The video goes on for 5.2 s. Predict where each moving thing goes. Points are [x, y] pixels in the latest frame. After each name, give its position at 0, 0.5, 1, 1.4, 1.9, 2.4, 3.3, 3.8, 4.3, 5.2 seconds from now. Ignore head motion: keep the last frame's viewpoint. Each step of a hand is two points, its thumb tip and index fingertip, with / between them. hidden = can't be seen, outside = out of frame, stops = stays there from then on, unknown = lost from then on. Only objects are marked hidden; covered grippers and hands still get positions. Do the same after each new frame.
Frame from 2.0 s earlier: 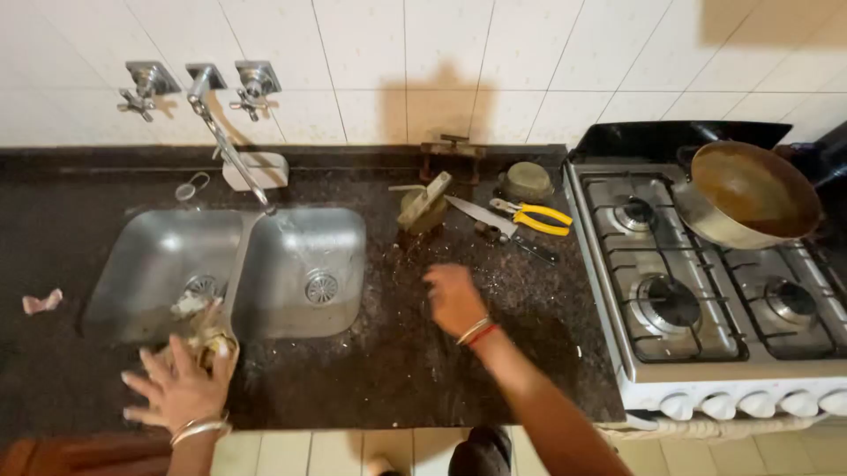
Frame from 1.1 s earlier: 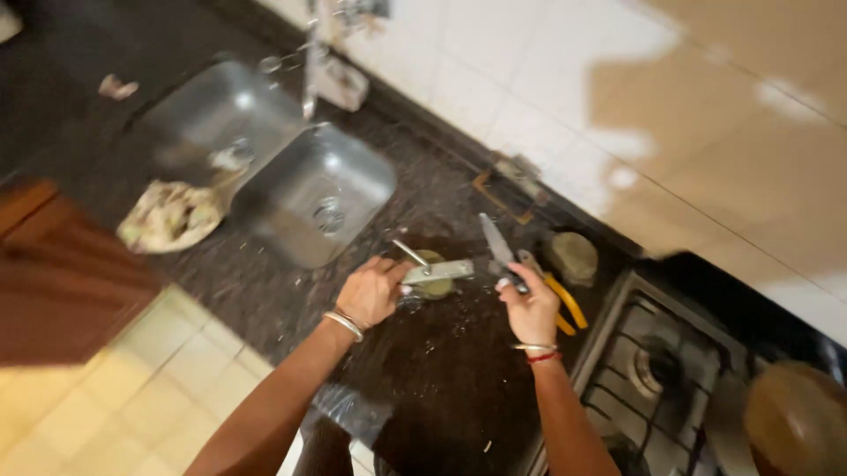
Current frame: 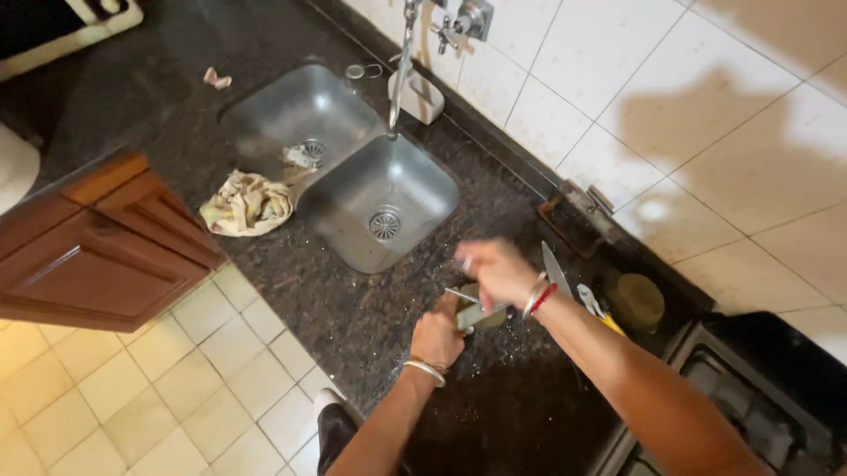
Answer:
metal screw clamp with lever: [479, 312] [475, 307] [462, 286] [470, 280] [474, 284] [480, 288] [485, 281] [483, 285] [464, 270] [460, 270]
round brass flask: [483, 312] [471, 309] [469, 295] [467, 296] [467, 303] [471, 306] [476, 299] [475, 304] [470, 286] [470, 284]
small dark-handled metal tool: [509, 251] [542, 248] [571, 302] [521, 346] [506, 313] hidden hidden hidden [570, 275] [580, 278]
left hand: [461, 333]/[457, 299] [436, 305]/[454, 249] [493, 318]/[433, 281] [460, 315]/[446, 273] [458, 307]/[457, 278] [456, 308]/[461, 282] [456, 301]/[456, 284] [459, 301]/[457, 281] [474, 302]/[440, 273] [478, 306]/[444, 274]
right hand: [472, 266]/[453, 253] [545, 242]/[537, 229] [562, 300]/[571, 288] [519, 361]/[510, 343] [521, 331]/[505, 320] [523, 372]/[507, 377] [535, 474]/[519, 475] [531, 287]/[516, 275] [573, 273]/[572, 280] [582, 271]/[571, 275]

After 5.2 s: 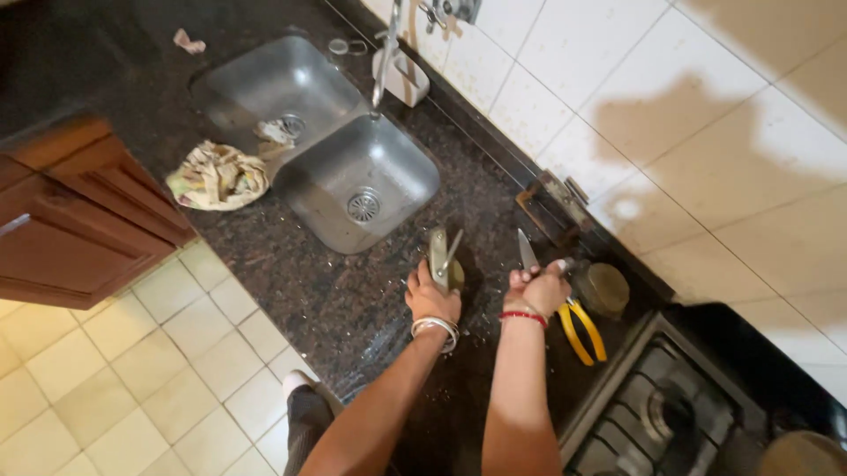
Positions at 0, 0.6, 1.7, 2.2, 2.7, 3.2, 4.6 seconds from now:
metal screw clamp with lever: [439, 258] [437, 255] [434, 246] [434, 249] [439, 246] [438, 241] [430, 239]
small dark-handled metal tool: [556, 268] hidden hidden hidden [515, 253] [487, 237] [486, 223]
left hand: [456, 294]/[424, 261] [456, 286]/[422, 259] [453, 275]/[418, 254] [455, 282]/[419, 255] [451, 285]/[425, 261] [454, 258]/[430, 249] [447, 256]/[422, 255]
right hand: [558, 262]/[547, 266] [499, 244]/[503, 244] [457, 238]/[463, 239] [493, 225]/[491, 231] [521, 252]/[529, 243] [489, 230]/[500, 225] [490, 221]/[505, 218]

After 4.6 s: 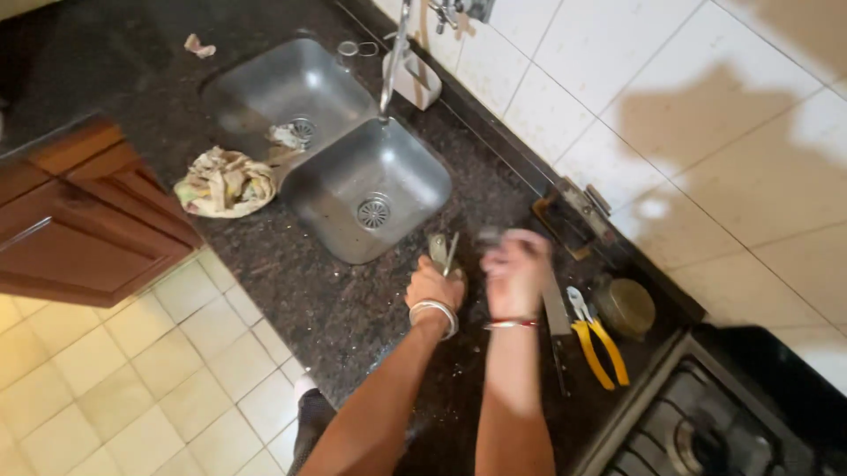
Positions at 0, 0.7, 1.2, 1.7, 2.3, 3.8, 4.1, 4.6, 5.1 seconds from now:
crumpled cream cloth: [225, 184] [225, 184] [225, 184] [225, 184] [235, 195] [421, 344] [424, 335] stops
metal screw clamp with lever: [441, 255] [444, 251] [444, 258] [426, 260] [206, 154] [410, 292] [406, 288] stops
round brass flask: [453, 276] [456, 271] [455, 278] [444, 284] [230, 185] [425, 306] [423, 300] [426, 295] [427, 305]
small dark-handled metal tool: [500, 239] [552, 246] [517, 236] [579, 259] hidden [449, 270] [523, 267] [465, 243] [420, 252]
left hand: [459, 273]/[433, 271] [460, 273]/[438, 270] [458, 271]/[436, 269] [447, 269]/[425, 267] [228, 171]/[209, 168] [425, 308]/[403, 299] [425, 309]/[402, 298] [427, 304]/[404, 292] [431, 311]/[407, 295]
right hand: [504, 237]/[520, 234] [537, 245]/[545, 243] [513, 236]/[525, 227] [579, 251]/[591, 244] unknown

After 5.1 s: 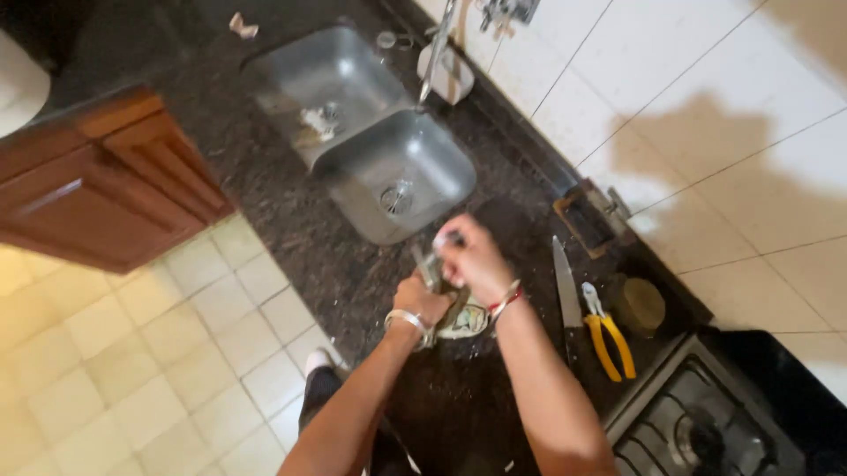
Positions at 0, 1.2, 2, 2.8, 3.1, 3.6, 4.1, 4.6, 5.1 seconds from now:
metal screw clamp with lever: [430, 271] [439, 282] [446, 274] [455, 285] [447, 276] [443, 295] [455, 283] [447, 280] [448, 288]
round brass flask: [447, 294] [449, 294] [458, 288] [465, 300] [456, 289] [455, 303] [463, 296] [457, 294] [459, 303]
small dark-handled metal tool: [450, 241] [492, 228] [470, 215] [439, 237] [455, 234] [416, 265] [368, 353] [541, 320] [535, 340]
left hand: [452, 298]/[428, 283] [452, 315]/[429, 287] [456, 310]/[432, 294] [461, 311]/[439, 301] [459, 313]/[431, 291] [451, 322]/[426, 282] [456, 328]/[436, 286] [449, 324]/[427, 283] [388, 284]/[395, 277]
right hand: [442, 243]/[443, 234] [481, 219]/[491, 211] [461, 221]/[465, 213] [447, 207]/[451, 199] [458, 231]/[464, 223] [432, 242]/[429, 243] [392, 311]/[377, 307] [547, 318]/[550, 309] [416, 283]/[420, 262]

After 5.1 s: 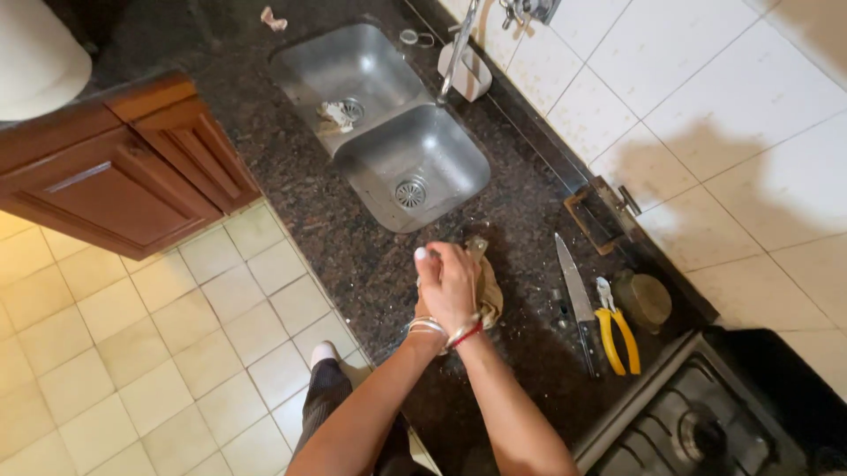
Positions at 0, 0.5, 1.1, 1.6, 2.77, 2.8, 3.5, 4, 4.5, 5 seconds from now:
metal screw clamp with lever: [471, 262] [466, 254] [460, 259] [454, 261] [453, 260] [452, 261] [454, 261] [454, 265] [457, 256] [466, 253]
round brass flask: [480, 278] hidden hidden [467, 272] [465, 266] [466, 270] hidden hidden [471, 263] [476, 274]
left hand: [412, 257]/[420, 250] [411, 269]/[414, 274] [439, 270]/[449, 266] [464, 283]/[443, 265] [464, 297]/[437, 256] [465, 298]/[437, 256] [474, 298]/[446, 257] [473, 294]/[444, 253] [474, 289]/[450, 255] [469, 285]/[460, 252]
right hand: [441, 255]/[445, 235] [434, 263]/[453, 232] [423, 282]/[461, 247] [423, 304]/[463, 253] [457, 231]/[462, 226] [454, 232]/[458, 227] [442, 252]/[456, 241] [449, 254]/[469, 263] [491, 267]/[494, 243] [471, 268]/[483, 257]

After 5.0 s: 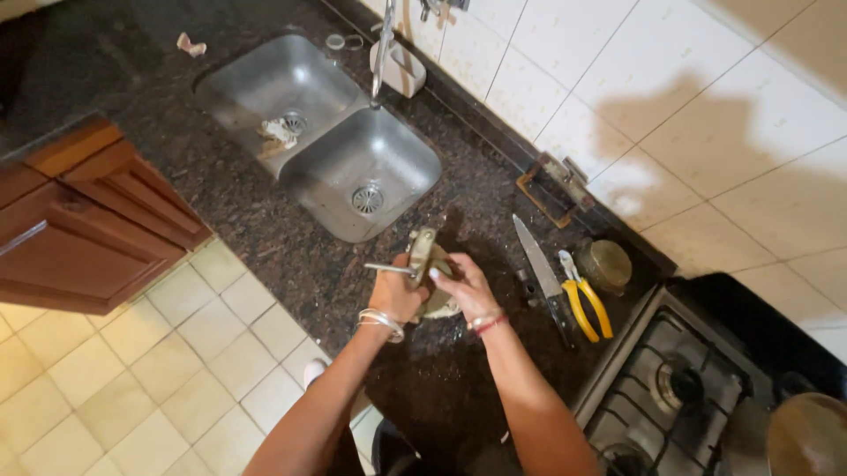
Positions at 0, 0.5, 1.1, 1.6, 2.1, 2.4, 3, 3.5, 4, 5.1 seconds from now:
crumpled cream cloth: [439, 304] [439, 304] [439, 304] [439, 304] [439, 304] [439, 304] [416, 260] [284, 209] [264, 210] [264, 210]
metal screw clamp with lever: [420, 258] [369, 239] [427, 253] [444, 247] [512, 176] [540, 178] [547, 184] stops
round brass flask: [438, 275] [433, 293] [436, 297] [436, 297] [436, 297] [436, 297] [432, 301] [453, 298] [430, 294] [429, 288]
left hand: [428, 290]/[415, 258] [393, 256]/[384, 233] [411, 302]/[412, 289] [437, 267]/[443, 244] [402, 242]/[395, 212] [366, 293]/[370, 258] [404, 312]/[421, 272] [276, 251]/[266, 230] [380, 298]/[373, 265] [417, 322]/[410, 276]
right hand: [429, 272]/[440, 257] [441, 279]/[454, 255] [420, 271]/[409, 239] [456, 255]/[439, 232] [529, 204]/[528, 186] [552, 196]/[556, 184] [442, 327]/[430, 272] [445, 290]/[461, 292] [424, 274]/[435, 290] [528, 295]/[531, 297]

